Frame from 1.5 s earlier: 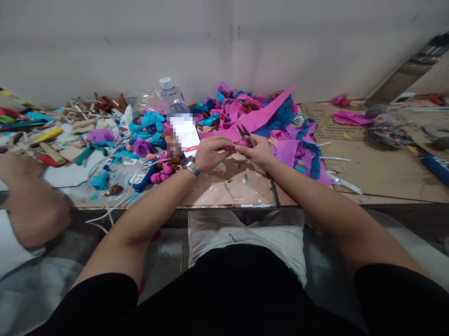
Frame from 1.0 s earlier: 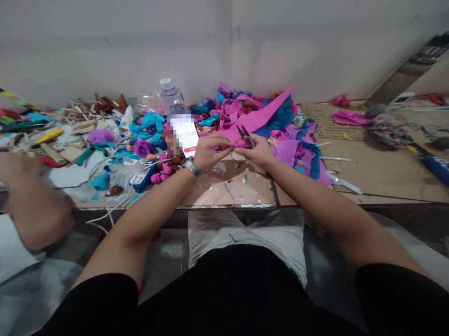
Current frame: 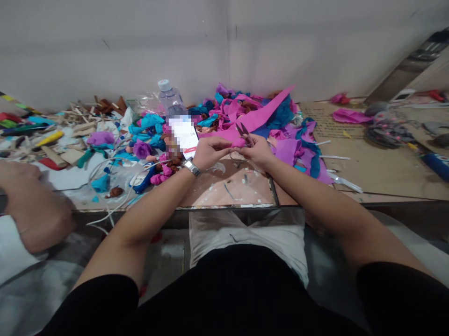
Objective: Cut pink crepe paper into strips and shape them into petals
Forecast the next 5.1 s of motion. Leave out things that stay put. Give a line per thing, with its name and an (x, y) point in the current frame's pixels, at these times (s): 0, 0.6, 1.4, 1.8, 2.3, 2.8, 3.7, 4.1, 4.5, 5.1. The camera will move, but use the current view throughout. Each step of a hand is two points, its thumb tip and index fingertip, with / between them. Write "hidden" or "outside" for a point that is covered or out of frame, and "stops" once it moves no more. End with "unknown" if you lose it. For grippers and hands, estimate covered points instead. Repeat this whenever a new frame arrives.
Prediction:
small pink crepe paper flower bud: (239, 144) (239, 144) (239, 144) (237, 142) (225, 136) (225, 146) stops
small metal scissors: (246, 135) (245, 137) (245, 135) (245, 135) (242, 150) (244, 151) (243, 148) stops
left hand: (235, 150)/(232, 146) (236, 151)/(234, 150) (236, 150)/(232, 148) (234, 147)/(232, 147) (227, 136)/(226, 140) (233, 146)/(229, 152) (232, 144)/(228, 148) (230, 140)/(227, 142) (232, 143)/(230, 146) (233, 143)/(231, 149)
right hand: (231, 149)/(238, 145) (232, 153)/(233, 144) (231, 150)/(237, 145) (231, 148)/(238, 141) (233, 158)/(232, 153) (237, 157)/(238, 151) (239, 151)/(239, 148) stops

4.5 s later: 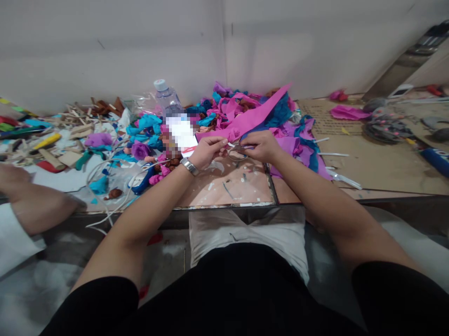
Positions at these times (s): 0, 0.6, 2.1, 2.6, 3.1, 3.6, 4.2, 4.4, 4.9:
small pink crepe paper flower bud: (222, 145) (222, 145) (223, 142) (238, 145) stops
small metal scissors: (241, 147) (242, 146) (238, 157) stops
right hand: (236, 150)/(239, 149) (238, 148)/(237, 146) (240, 137)/(240, 136) (234, 149)/(231, 143) (233, 145)/(233, 143) (231, 146)/(233, 143) (232, 150)/(232, 145) (234, 148)/(233, 139) (235, 145)/(234, 143)

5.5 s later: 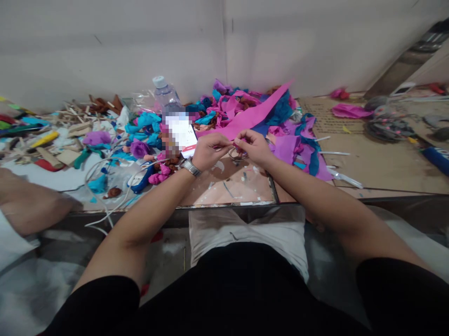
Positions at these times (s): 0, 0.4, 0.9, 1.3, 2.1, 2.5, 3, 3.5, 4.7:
right hand: (232, 140)/(237, 142) (237, 134)/(241, 137) (235, 141)/(236, 143) (235, 140)/(236, 142) (235, 143)/(236, 147) (236, 147)/(235, 147) (234, 151)/(232, 143) (235, 145)/(235, 142) (237, 145)/(232, 139)

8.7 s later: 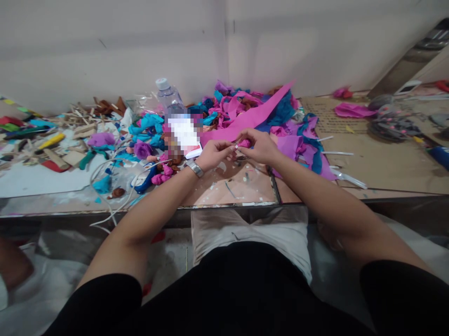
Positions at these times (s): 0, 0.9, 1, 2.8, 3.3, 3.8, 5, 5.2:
small pink crepe paper flower bud: (243, 143) (242, 145) (241, 144) (162, 157) (160, 158) hidden hidden hidden
right hand: (239, 149)/(236, 140) (238, 151)/(234, 145) (237, 151)/(234, 141) (171, 164)/(167, 160) (197, 130)/(193, 134) (221, 138)/(212, 135) (242, 153)/(236, 149) (241, 154)/(239, 153)

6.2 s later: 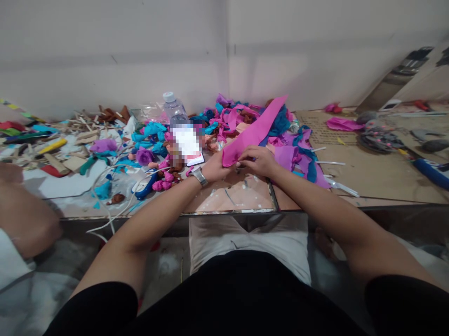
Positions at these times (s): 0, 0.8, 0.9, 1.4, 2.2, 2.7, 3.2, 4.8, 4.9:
long pink crepe paper strip: (255, 131) (256, 131) (256, 131) (258, 130) (254, 132) (254, 132) (254, 131) (245, 153) (247, 152)
right hand: (239, 161)/(238, 162) (241, 162)/(239, 164) (241, 163)/(239, 165) (238, 166)/(238, 166) (240, 159)/(241, 158) (240, 159)/(240, 159) (240, 156)/(242, 156) (265, 132)/(262, 138) (259, 136)/(261, 139)

